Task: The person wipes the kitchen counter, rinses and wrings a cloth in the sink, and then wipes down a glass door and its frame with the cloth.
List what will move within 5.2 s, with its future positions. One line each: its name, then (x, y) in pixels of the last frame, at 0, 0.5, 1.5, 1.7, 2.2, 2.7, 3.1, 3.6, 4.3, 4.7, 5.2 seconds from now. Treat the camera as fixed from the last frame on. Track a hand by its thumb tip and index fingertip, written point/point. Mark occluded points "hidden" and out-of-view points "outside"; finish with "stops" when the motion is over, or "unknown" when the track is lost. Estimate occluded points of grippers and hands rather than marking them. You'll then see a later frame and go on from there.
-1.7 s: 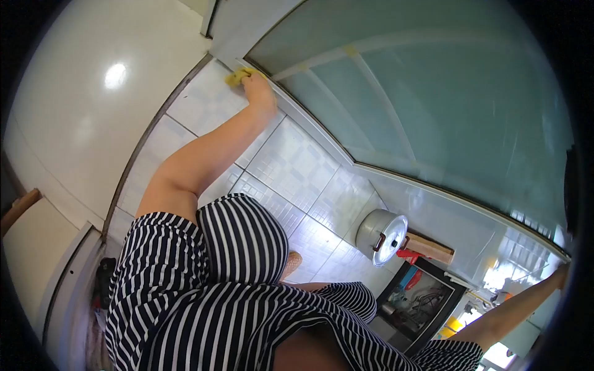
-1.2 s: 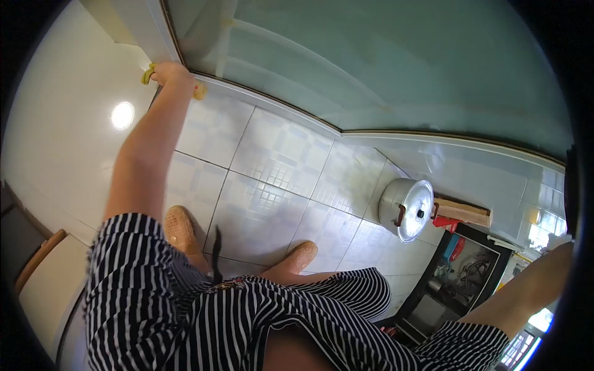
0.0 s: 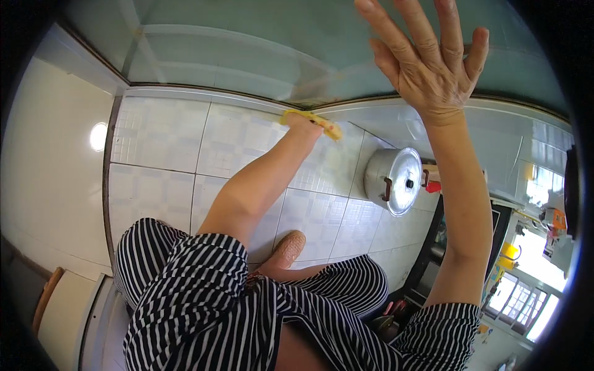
yellow cloth: (316, 122) (260, 111) (365, 124) (319, 131) (349, 122) (336, 124) (332, 115) (316, 119) (334, 114) (286, 109) (309, 117)
left hand: (293, 106)/(280, 107) (297, 82)/(288, 80) (364, 118)/(346, 108) (361, 125)/(343, 115) (349, 124)/(323, 113) (331, 113)/(321, 110) (332, 108)/(322, 95) (311, 116)/(300, 110) (332, 108)/(324, 100) (285, 104)/(276, 101) (301, 107)/(299, 95)
right hand: (379, 30)/outside (323, 191)/(322, 176) (355, 188)/(358, 171) (351, 194)/(357, 175) (351, 186)/(357, 168) (364, 213)/(373, 193) (353, 221)/(364, 200) (343, 225)/(356, 203) (337, 240)/(351, 215) (337, 235)/(349, 213) (315, 227)/(318, 203)

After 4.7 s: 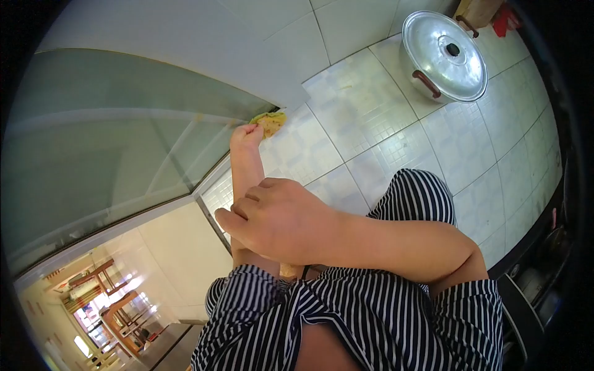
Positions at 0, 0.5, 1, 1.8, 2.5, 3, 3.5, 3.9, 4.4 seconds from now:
yellow cloth: (269, 122) (277, 116) (245, 147) (283, 107) (262, 97) (156, 200) (192, 155) (133, 193) hidden
left hand: (261, 124)/(259, 126) (261, 120)/(255, 112) (236, 152)/(233, 153) (267, 120)/(267, 123) (249, 117)/(245, 122) (159, 192)/(159, 188) (178, 170)/(177, 167) (145, 172)/(131, 180) unknown
right hand: (249, 235)/(237, 217) (246, 234)/(231, 219) (240, 234)/(223, 226) (249, 251)/(231, 240) (245, 249)/(228, 241) (253, 252)/(242, 247) (256, 241)/(243, 234) (262, 247)/(255, 243) (264, 247)/(261, 243)

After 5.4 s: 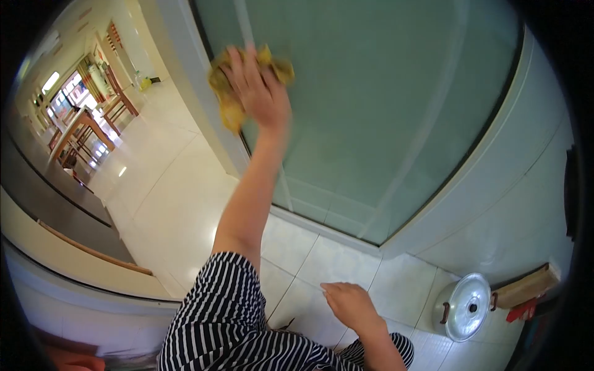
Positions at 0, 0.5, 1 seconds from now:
yellow cloth: (243, 82) outside hidden
left hand: (276, 71)/(267, 47) outside unknown

